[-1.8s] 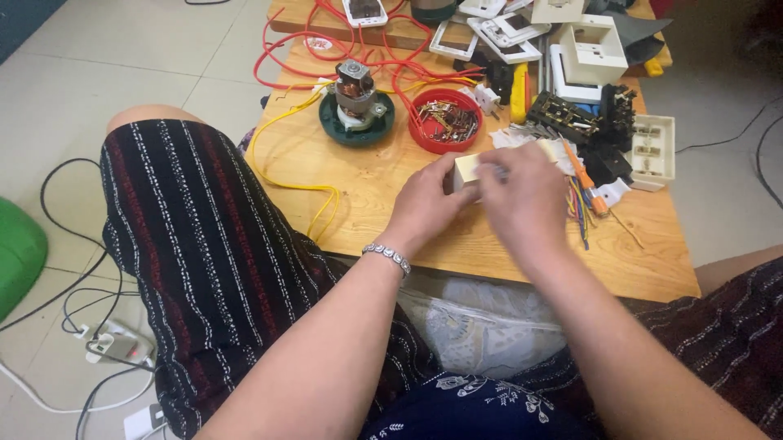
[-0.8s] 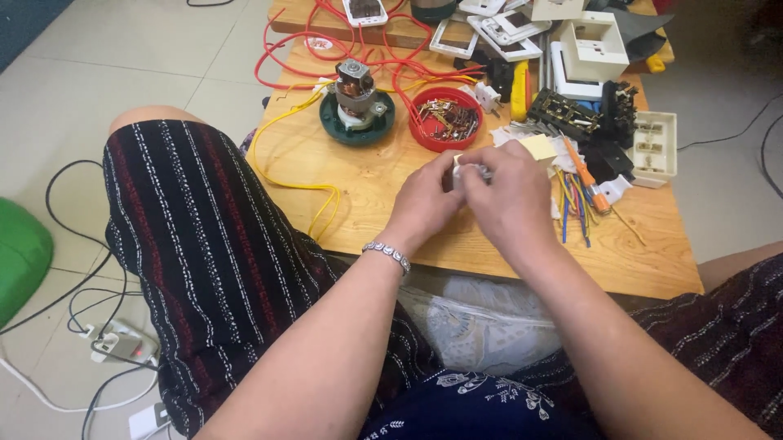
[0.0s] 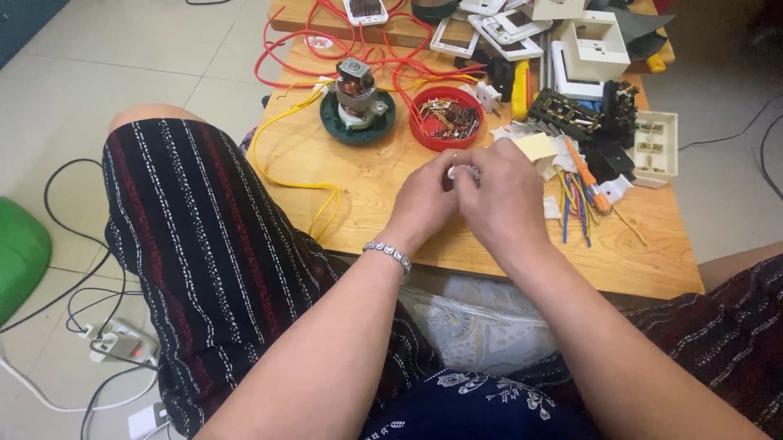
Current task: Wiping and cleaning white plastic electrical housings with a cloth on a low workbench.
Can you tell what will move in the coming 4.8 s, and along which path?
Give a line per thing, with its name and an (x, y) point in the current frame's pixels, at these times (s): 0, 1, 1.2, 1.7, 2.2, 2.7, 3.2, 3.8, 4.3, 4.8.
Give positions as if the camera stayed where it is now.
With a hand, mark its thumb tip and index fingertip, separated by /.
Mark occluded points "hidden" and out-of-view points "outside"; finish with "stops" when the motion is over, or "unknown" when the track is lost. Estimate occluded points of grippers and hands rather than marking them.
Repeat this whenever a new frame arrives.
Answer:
small crumpled white cloth: (462, 174) (478, 163) (542, 143) (504, 152) (513, 158) (545, 148) (467, 168) (561, 144) (517, 133) (523, 130)
left hand: (467, 182)/(471, 163) (475, 191)/(468, 160) (482, 191)/(470, 161) (483, 191)/(472, 162) (483, 192)/(471, 166) (483, 193)/(470, 163) (465, 188)/(470, 162) (486, 195)/(473, 159) (503, 191)/(480, 154) (497, 174)/(477, 147)
right hand: (462, 175)/(455, 165) (472, 164)/(468, 155) (532, 143)/(526, 139) (489, 155)/(485, 145) (499, 158)/(503, 151) (532, 149)/(531, 144) (460, 170)/(459, 162) (540, 145)/(541, 137) (498, 130)/(498, 119) (504, 130)/(509, 127)

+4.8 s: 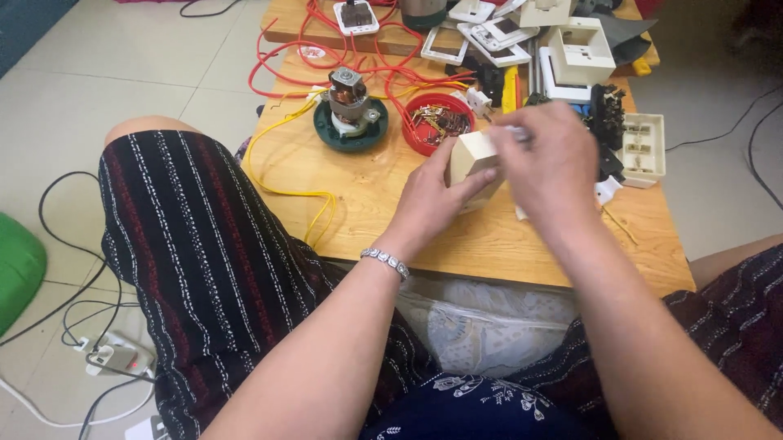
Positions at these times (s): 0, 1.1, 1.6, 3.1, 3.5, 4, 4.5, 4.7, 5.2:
cream plastic electrical housing: (485, 165) (477, 170) (473, 169) (467, 169) (483, 167) (479, 168) stops
small crumpled white cloth: (515, 133) (495, 147) (492, 145) (466, 142) (552, 145) (521, 125) (471, 157) (473, 157) (472, 146)
left hand: (491, 177)/(471, 150) (489, 184)/(470, 159) (487, 182)/(468, 154) (477, 185)/(459, 171) (489, 182)/(467, 161) (488, 180)/(466, 156) (476, 189)/(461, 158) (473, 186)/(464, 162) (492, 181)/(471, 159)
right hand: (497, 133)/(502, 131) (485, 150)/(484, 143) (471, 150)/(478, 140) (451, 145)/(454, 141) (528, 141)/(529, 144) (507, 122)/(512, 118) (459, 155)/(459, 153) (448, 161)/(452, 156) (465, 136)/(463, 128)

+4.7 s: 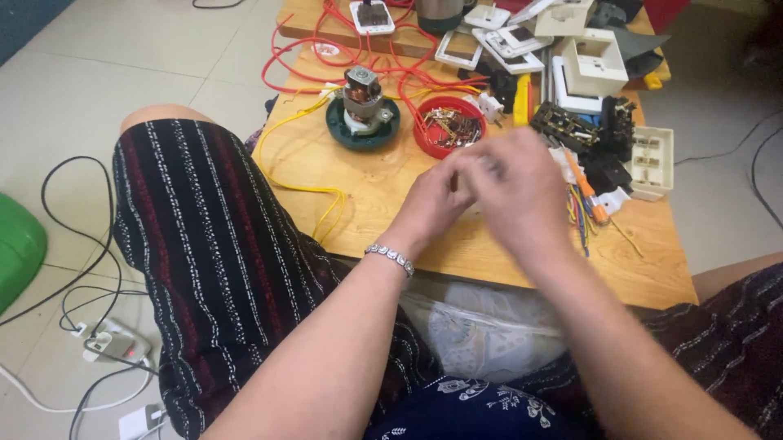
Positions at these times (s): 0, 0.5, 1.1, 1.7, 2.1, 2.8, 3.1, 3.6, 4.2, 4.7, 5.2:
small crumpled white cloth: (487, 164) (486, 153) (490, 144) (495, 150) (499, 157) (538, 138) (530, 145) (550, 148) (513, 150) (471, 148) (490, 154)
left hand: (484, 193)/(476, 169) (504, 188)/(483, 166) (500, 192)/(479, 167) (496, 193)/(477, 170) (498, 194)/(478, 173) (497, 187)/(480, 164) (496, 188)/(481, 169) (497, 187)/(480, 160) (499, 190)/(483, 170) (484, 192)/(471, 175) (491, 191)/(473, 172)
right hand: (461, 167)/(465, 162) (479, 143)/(477, 134) (479, 149)/(477, 143) (484, 154)/(481, 153) (490, 162)/(485, 164) (548, 128)/(542, 123) (538, 144)/(533, 141) (544, 154)/(542, 138) (516, 149)/(519, 157) (470, 149)/(462, 145) (485, 160)/(480, 158)

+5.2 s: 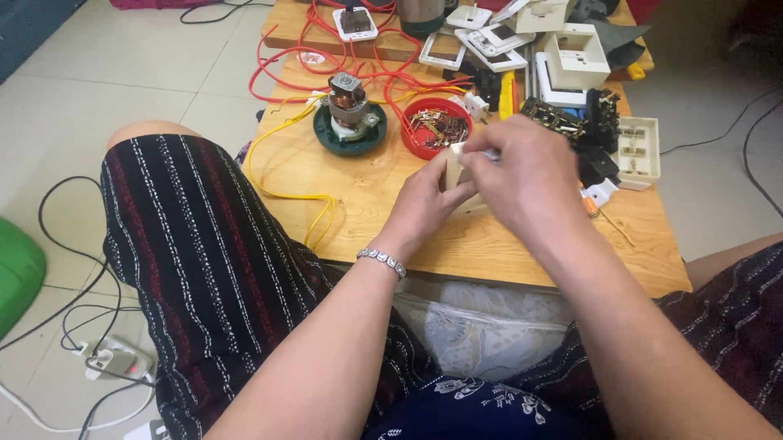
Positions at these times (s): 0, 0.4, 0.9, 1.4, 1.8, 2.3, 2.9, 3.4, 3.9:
cream plastic electrical housing: (472, 178) (482, 173) (477, 182) (473, 180) (481, 161) (478, 177) (490, 179) (495, 178) (487, 179)
small crumpled white cloth: (478, 153) (524, 141) (507, 147) (492, 135) (512, 120) (478, 148) (510, 150) (457, 175) (476, 165)
left hand: (482, 190)/(464, 171) (504, 191)/(474, 145) (497, 184)/(479, 158) (493, 181)/(475, 153) (509, 171)/(489, 119) (485, 193)/(473, 155) (470, 199)/(463, 163) stops
right hand: (474, 159)/(469, 157) (511, 146)/(511, 134) (498, 153)/(493, 141) (483, 139)/(475, 125) (502, 126)/(504, 100) (477, 148)/(473, 130) (506, 156)/(505, 142) (464, 171)/(450, 162) (480, 177)/(470, 157)

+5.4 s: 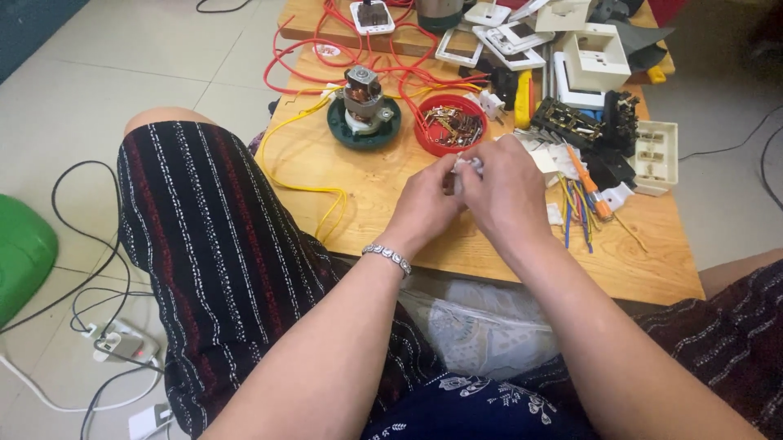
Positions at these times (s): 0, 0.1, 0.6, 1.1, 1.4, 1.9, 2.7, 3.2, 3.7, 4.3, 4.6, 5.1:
cream plastic electrical housing: (502, 171) (504, 171) (500, 177) (502, 179) (503, 177) (504, 177) (503, 177) (501, 177) (500, 178) (499, 180) (505, 179) (484, 171)
small crumpled white cloth: (470, 165) (474, 160) (543, 153) (541, 155) (550, 150) (542, 176) (538, 152) (537, 158) (525, 161) (523, 164) (555, 154) (487, 130)
left hand: (472, 198)/(469, 171) (476, 199)/(470, 170) (478, 201)/(470, 164) (479, 202)/(472, 165) (477, 202)/(473, 164) (477, 201)/(471, 164) (478, 203)/(472, 165) (478, 203)/(471, 164) (476, 204)/(469, 164) (479, 202)/(470, 165) (477, 203)/(471, 164) (499, 204)/(475, 143)
right hand: (463, 171)/(467, 160) (468, 164)/(474, 155) (536, 164)/(538, 160) (533, 156)/(534, 156) (543, 154)/(544, 151) (543, 166)/(537, 173) (545, 148)/(545, 134) (538, 171)/(532, 152) (525, 169)/(522, 157) (520, 168)/(520, 160) (553, 158)/(556, 146) (480, 136)/(481, 120)

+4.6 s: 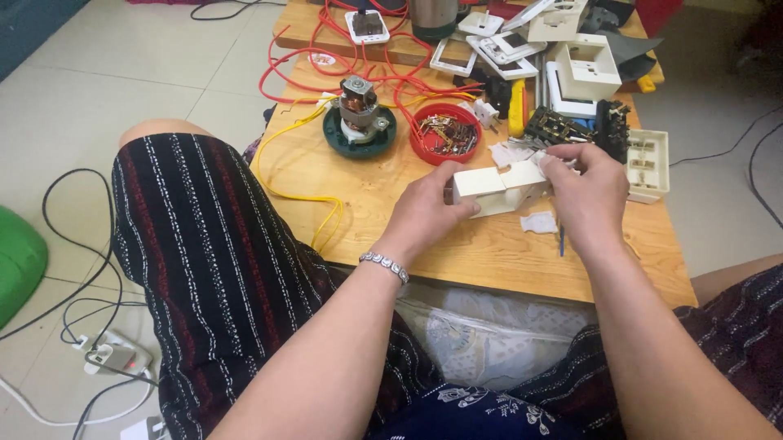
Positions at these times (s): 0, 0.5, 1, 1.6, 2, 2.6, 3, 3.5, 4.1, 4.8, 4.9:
cream plastic electrical housing: (500, 187) (480, 180) (482, 183) (491, 184) (485, 190) (484, 188) (499, 176) (497, 178) (486, 183) (486, 185) (492, 181)
small crumpled white cloth: (549, 163) (483, 140) (481, 155) (512, 155) (500, 161) (494, 160) (539, 146) (523, 151) (494, 172) (495, 168) (520, 157)
left hand: (474, 211)/(467, 173) (495, 212)/(471, 153) (494, 195)/(482, 176) (499, 198)/(485, 167) (493, 198)/(480, 165) (492, 196)/(480, 164) (495, 195)/(483, 164) (495, 194)/(484, 163) (492, 196)/(483, 169) (499, 188)/(494, 156) (503, 190)/(494, 155)
right hand: (548, 167)/(550, 155) (476, 146)/(477, 130) (475, 162)/(471, 149) (501, 158)/(499, 147) (490, 164)/(483, 154) (485, 164)/(483, 154) (534, 146)/(529, 139) (518, 154)/(513, 146) (485, 175)/(480, 165) (492, 170)/(488, 163) (518, 160)/(507, 151)

